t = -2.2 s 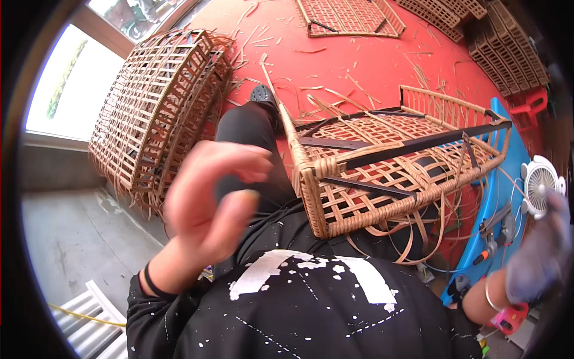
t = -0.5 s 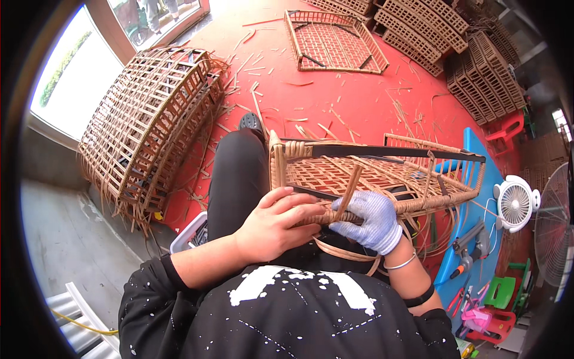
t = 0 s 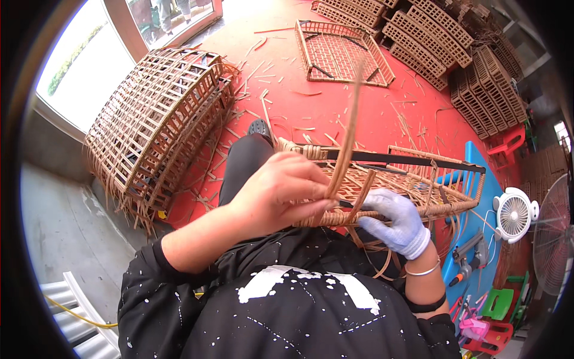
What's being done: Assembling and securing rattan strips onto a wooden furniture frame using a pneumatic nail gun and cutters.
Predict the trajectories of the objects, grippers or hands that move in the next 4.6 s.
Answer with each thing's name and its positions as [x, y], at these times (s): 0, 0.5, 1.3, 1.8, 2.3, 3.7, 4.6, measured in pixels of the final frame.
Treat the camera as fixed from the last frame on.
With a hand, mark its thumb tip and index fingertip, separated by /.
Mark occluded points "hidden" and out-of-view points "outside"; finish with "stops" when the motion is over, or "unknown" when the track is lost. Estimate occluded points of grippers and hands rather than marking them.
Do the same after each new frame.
woven rattan frame with black bar: [386, 184] [383, 177] [382, 175] [376, 169] [383, 169] [384, 172] [403, 175]
left hand: [323, 209]/[327, 198] [330, 160]/[329, 152] [329, 145]/[315, 152] [329, 152]/[321, 150] [331, 207]/[328, 187] [332, 205]/[342, 186] [337, 219]/[361, 208]
right hand: [361, 225]/[361, 207] [320, 228]/[320, 209] [322, 232]/[321, 211] [313, 230]/[309, 199] [365, 205]/[336, 194] [341, 223]/[348, 230] [375, 207]/[362, 199]

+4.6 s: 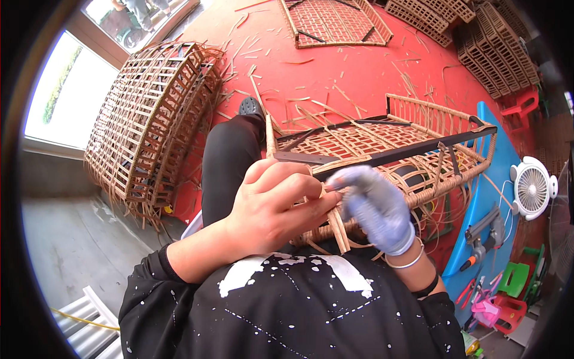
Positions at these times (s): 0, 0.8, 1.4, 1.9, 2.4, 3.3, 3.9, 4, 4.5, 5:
woven rattan frame with black bar: [381, 160] [381, 168] [378, 168] [376, 166] [373, 166] [361, 155] [381, 149] [386, 150] [351, 158] [372, 164]
left hand: [310, 213]/[334, 200] [319, 226]/[311, 240] [321, 230]/[309, 250] [319, 223]/[314, 245] [320, 227]/[320, 241] [309, 194]/[313, 178] [309, 201]/[312, 175] [307, 198]/[311, 174] [307, 196]/[313, 181] [312, 195]/[315, 178]
right hand: [353, 197]/[336, 188] [333, 202]/[324, 215] [342, 199]/[337, 217] [333, 212]/[334, 231] [342, 224]/[339, 239] [339, 184]/[335, 206] [305, 103]/[300, 115] [305, 102]/[299, 115] [355, 139]/[344, 131] [329, 199]/[322, 181]

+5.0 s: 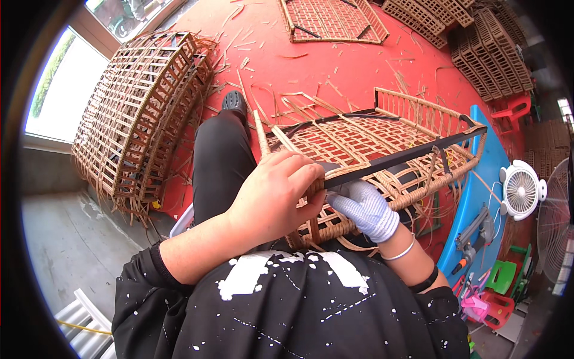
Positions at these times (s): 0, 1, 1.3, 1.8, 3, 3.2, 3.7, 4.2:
woven rattan frame with black bar: [372, 163] [370, 157] [354, 93] [300, 50] [384, 73] [381, 75] [380, 75] [377, 93]
left hand: [313, 193]/[318, 176] [305, 199]/[293, 144] [247, 113]/[225, 74] [221, 143]/[220, 139] [244, 100]/[242, 97] [239, 103]/[237, 102] [228, 108]/[217, 99] [228, 97]/[241, 84]
right hand: [327, 197]/[320, 179] [356, 219]/[360, 198] [365, 125]/[383, 108] [319, 40]/[331, 32] [520, 66]/[514, 56] [520, 63]/[513, 53] [517, 72]/[507, 64] [396, 153]/[421, 134]

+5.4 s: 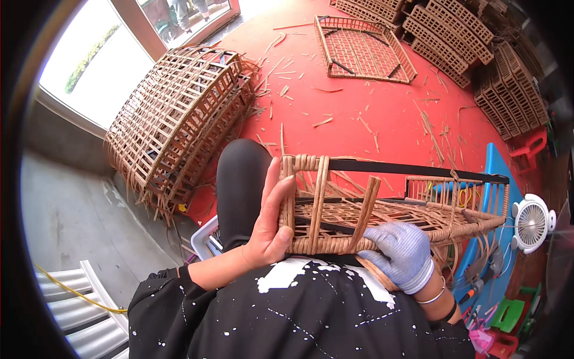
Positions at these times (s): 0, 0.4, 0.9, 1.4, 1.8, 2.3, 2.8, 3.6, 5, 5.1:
woven rattan frame with black bar: [390, 208] [394, 210] [390, 178] [396, 176] [388, 168] [375, 129] [392, 160] [384, 189] [393, 175] [391, 177]
left hand: [291, 226]/[287, 172] [298, 224]/[294, 168] [303, 193]/[296, 155] [291, 167]/[287, 150] [301, 160]/[296, 136] outside/[308, 4] [298, 130]/[301, 120] [297, 211]/[297, 183] [327, 158]/[330, 132] [328, 158]/[331, 131]
right hand: [360, 255]/[369, 236] [361, 257]/[369, 236] [448, 198]/[458, 175] [461, 170]/[460, 170] [478, 155]/[478, 165] [510, 73]/[505, 82] [478, 159]/[478, 168] [430, 211]/[433, 203] [322, 171]/[318, 147] [319, 172]/[314, 152]

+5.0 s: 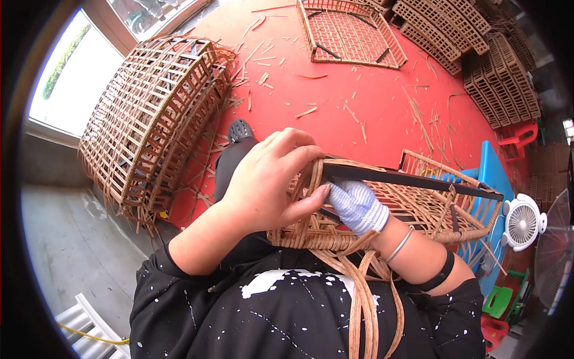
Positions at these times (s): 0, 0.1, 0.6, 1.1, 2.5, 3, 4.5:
woven rattan frame with black bar: [395, 202] [392, 204] [387, 204] [395, 207] [374, 214] [374, 212] [397, 214]
left hand: [319, 187]/[321, 153] [320, 187]/[324, 152] [302, 211]/[295, 198] [312, 198]/[302, 204] [317, 189]/[319, 158] [320, 187]/[320, 158] [315, 214]/[307, 225]
right hand: [311, 192]/[305, 161] [307, 192]/[300, 167] [312, 183]/[299, 162] [310, 184]/[309, 179] [347, 109]/[331, 124] [357, 144]/[341, 152] [331, 204]/[319, 200]

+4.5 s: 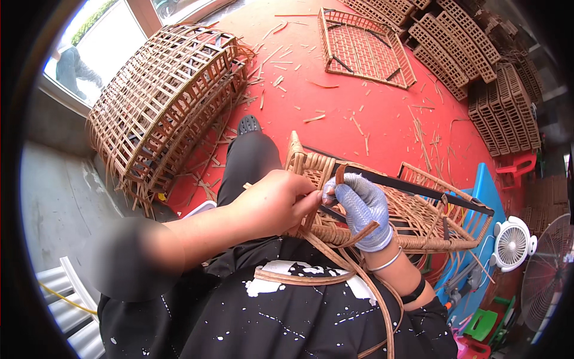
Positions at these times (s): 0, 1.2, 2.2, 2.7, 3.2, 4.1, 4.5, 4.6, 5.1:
woven rattan frame with black bar: [395, 205] [383, 207] [402, 211] [404, 200] [382, 188] [379, 191] [374, 207] [366, 207] [358, 214]
left hand: [322, 197]/[312, 208] [326, 190]/[339, 158] [324, 199]/[334, 175] [331, 201]/[347, 183] [334, 201]/[342, 184] [333, 204]/[341, 188] [332, 198]/[341, 182] [332, 198]/[341, 183] [340, 201]/[343, 187]
right hand: [337, 190]/[327, 185] [349, 128]/[348, 131] [327, 207]/[324, 191] [351, 201]/[347, 221] [355, 212]/[367, 191] [364, 205]/[361, 203] [378, 207]/[382, 194] [368, 223]/[366, 207] [377, 202]/[369, 188]

